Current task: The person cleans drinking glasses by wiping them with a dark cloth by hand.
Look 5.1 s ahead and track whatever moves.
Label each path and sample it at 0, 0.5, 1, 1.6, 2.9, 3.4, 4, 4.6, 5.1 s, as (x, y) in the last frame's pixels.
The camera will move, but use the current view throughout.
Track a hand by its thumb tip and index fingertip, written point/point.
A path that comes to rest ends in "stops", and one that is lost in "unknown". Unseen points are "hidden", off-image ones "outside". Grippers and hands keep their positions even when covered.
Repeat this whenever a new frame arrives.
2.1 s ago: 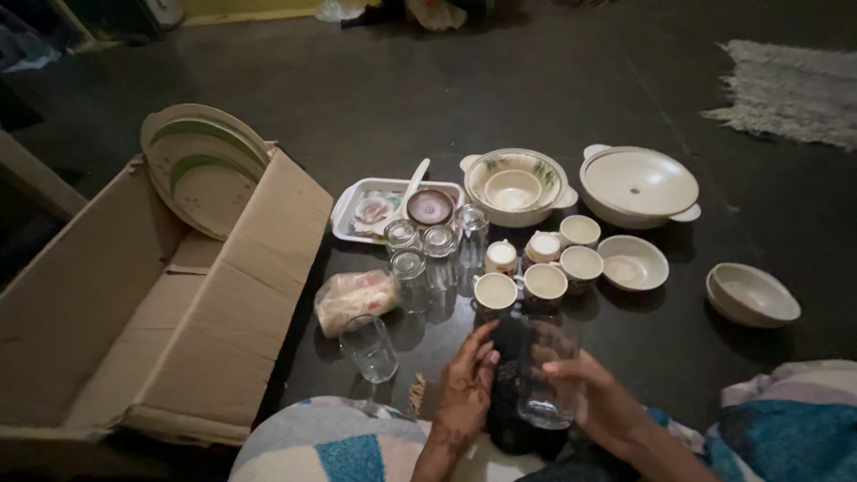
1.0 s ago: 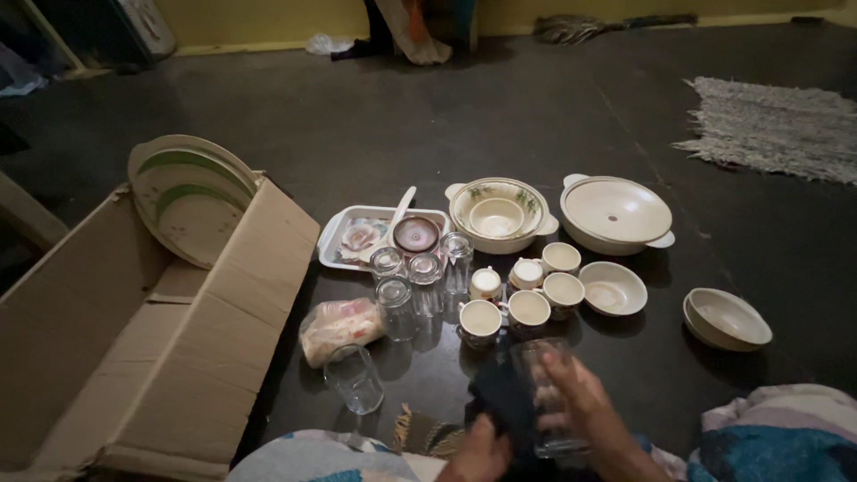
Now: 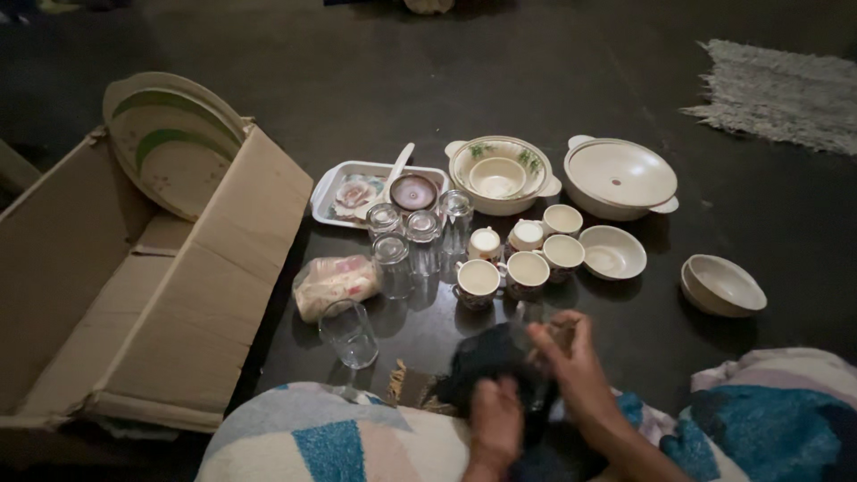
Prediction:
clear drinking glass: (536, 351) (485, 384) (526, 371) (485, 392) (496, 357) (358, 335) (277, 362) (275, 354) (275, 354)
dark cloth: (493, 375) (483, 399) (482, 370) (454, 393) (475, 384) (484, 390) (461, 358) (450, 328) (450, 354)
left hand: (506, 375)/(497, 390) (437, 359)/(461, 372) (476, 390)/(473, 366) (433, 364)/(453, 358) (438, 345)/(449, 338) (458, 318)/(474, 308) (411, 323)/(434, 309) (406, 325)/(435, 312) (378, 322)/(403, 298)
right hand: (537, 329)/(552, 319) (514, 414)/(492, 359) (541, 344)/(525, 396) (508, 413)/(481, 384) (525, 335)/(519, 339) (334, 380)/(329, 307) (257, 390)/(222, 349) (234, 384)/(218, 320) (385, 292)/(341, 253)

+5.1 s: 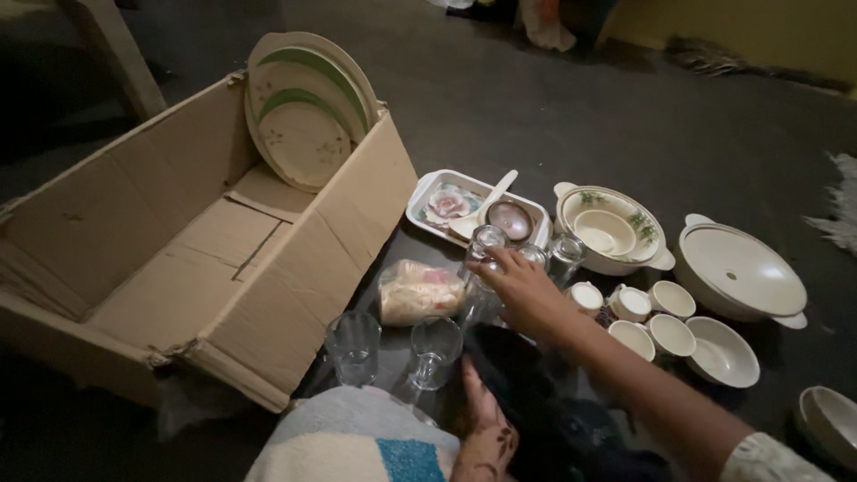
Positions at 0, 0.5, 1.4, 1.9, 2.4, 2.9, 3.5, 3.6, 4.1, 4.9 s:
clear drinking glass: (482, 291) (491, 299) (611, 433) (680, 415) (663, 419) (605, 431) (628, 392) (633, 371) (607, 367) (508, 342)
dark cloth: (549, 408) (536, 414) (580, 441) (615, 453) (630, 460) (586, 436) (540, 393) (507, 396) (555, 426) (567, 442)
left hand: (474, 346)/(507, 330) (443, 353)/(466, 332) (589, 419)/(585, 410) (596, 335)/(603, 366) (590, 346)/(597, 390) (563, 361)/(568, 387) (533, 361)/(528, 371) (561, 393)/(543, 394) (719, 398)/(634, 330) (559, 345)/(506, 327)
right hand: (499, 319)/(465, 264) (507, 317)/(481, 279) (674, 419)/(646, 440) (754, 468)/(775, 399) outside/(792, 409) outside/(662, 447) (735, 410)/(664, 420) (736, 400)/(665, 393) (650, 439)/(633, 365) (609, 427)/(604, 413)

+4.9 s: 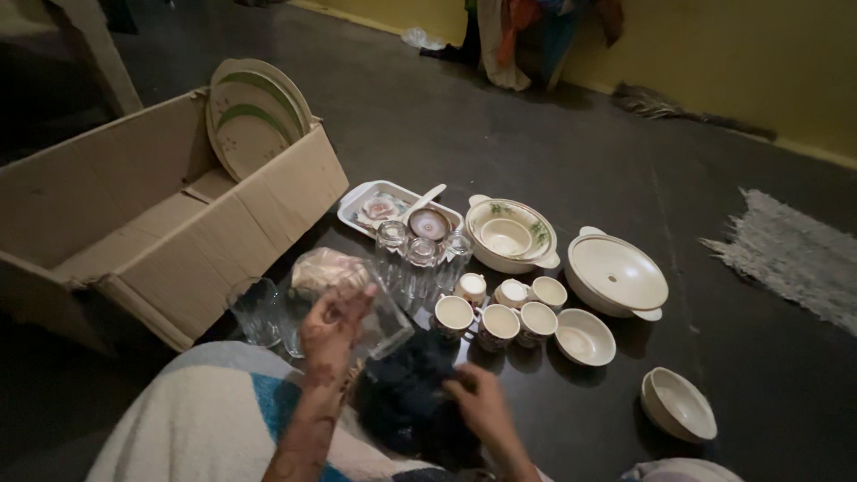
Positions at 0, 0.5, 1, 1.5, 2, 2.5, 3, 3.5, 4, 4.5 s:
clear drinking glass: (372, 313) (362, 334) (370, 423) (371, 405) (373, 405) (385, 414) (389, 410) (381, 397) (391, 395) (390, 393)
dark cloth: (408, 395) (526, 377) (453, 414) (456, 422) (435, 420) (438, 424) (442, 424) (430, 428) (438, 411) (438, 427)
left hand: (370, 296)/(349, 290) (333, 296)/(351, 291) (374, 431)/(357, 386) (346, 370)/(378, 375) (345, 435)/(369, 422) (368, 393)/(398, 386) (366, 395)/(402, 388) (349, 387)/(384, 382) (376, 378)/(409, 372) (348, 399)/(383, 394)
right hand: (446, 386)/(450, 378) (604, 338)/(596, 328) (364, 443)/(351, 406) (420, 392)/(418, 363) (349, 439)/(349, 394) (373, 413)/(412, 361) (374, 405)/(414, 350) (351, 430)/(371, 370) (369, 388)/(382, 338) (349, 437)/(380, 374)

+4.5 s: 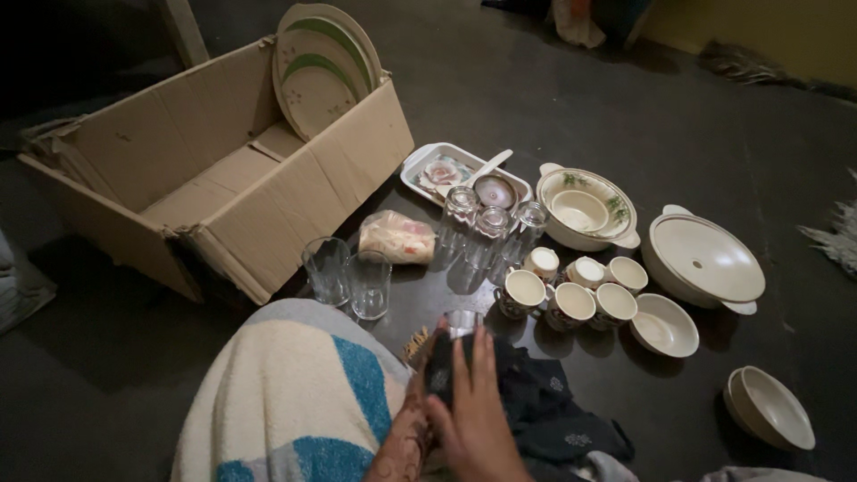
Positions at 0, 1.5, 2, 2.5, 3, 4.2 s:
dark cloth: (525, 399) (537, 389) (536, 385) (513, 393) (515, 369) (505, 372)
left hand: (420, 361)/(451, 359) (451, 328)/(488, 325) (439, 324)/(475, 326) (429, 333)/(458, 332) (429, 334)/(462, 338) (427, 343)/(457, 329)
right hand: (431, 399)/(462, 340) (494, 337)/(514, 326) (490, 351)/(494, 357) (442, 369)/(481, 316) (494, 335)/(525, 307) (460, 363)/(490, 324)

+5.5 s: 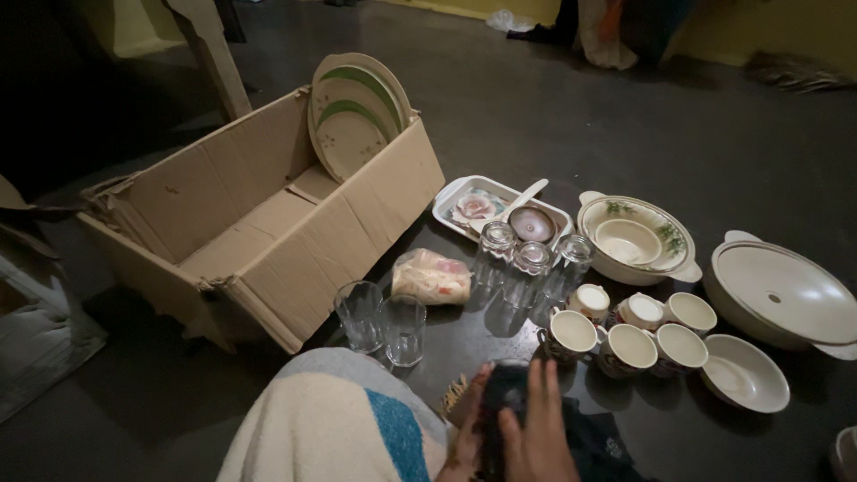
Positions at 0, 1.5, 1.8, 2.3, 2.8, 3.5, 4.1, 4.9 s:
clear drinking glass: (501, 406) (504, 413) (491, 405) (511, 418) (525, 439) (525, 442) (513, 440) (511, 431)
dark cloth: (552, 423) (574, 451) (553, 475) (588, 475) (596, 466) (590, 478) (580, 480) (586, 474)
left hand: (483, 393)/(506, 376) (476, 377)/(512, 376) (450, 378)/(485, 372) (486, 386)/(515, 379) (508, 389)/(536, 394) (509, 397)/(529, 385) (495, 390)/(522, 392) (490, 386)/(514, 380)
right hand: (501, 417)/(533, 366) (508, 420)/(548, 376) (550, 434)/(540, 415) (510, 459)/(505, 425) (538, 411)/(532, 385) (526, 415)/(525, 395) (520, 411)/(516, 388) (515, 408)/(509, 374)

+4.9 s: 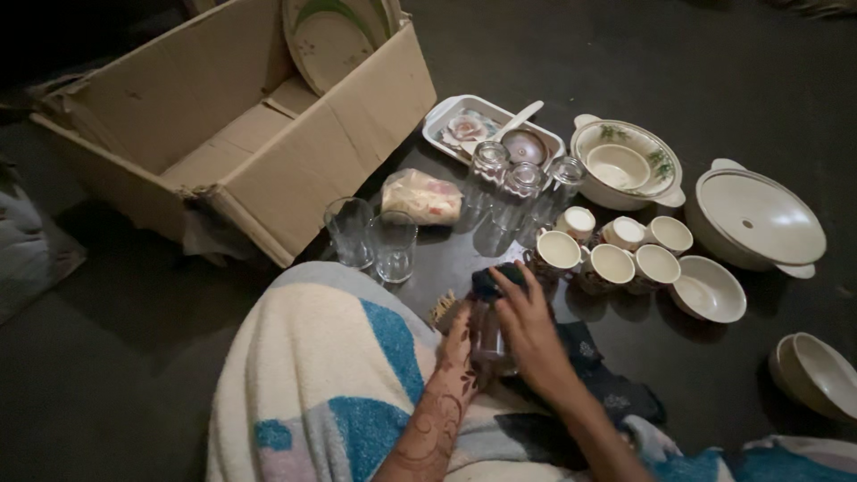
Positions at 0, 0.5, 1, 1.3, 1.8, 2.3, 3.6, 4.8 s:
clear drinking glass: (493, 329) (490, 310) (480, 310) (488, 312) (506, 326) (508, 326) (506, 316) (516, 331)
dark cloth: (560, 359) (554, 355) (558, 355) (552, 360) (574, 369) (577, 376) (560, 354) (566, 328)
left hand: (475, 290)/(498, 285) (469, 278)/(504, 283) (460, 300)/(477, 276) (470, 287)/(505, 283) (486, 286)/(513, 285) (480, 291)/(509, 286) (489, 284)/(520, 293) (491, 295)/(515, 290)
right hand: (499, 305)/(495, 275) (473, 334)/(514, 284) (480, 322)/(510, 279) (455, 353)/(505, 293) (544, 304)/(516, 309) (543, 304)/(504, 320) (483, 335)/(540, 295) (624, 275)/(583, 275)

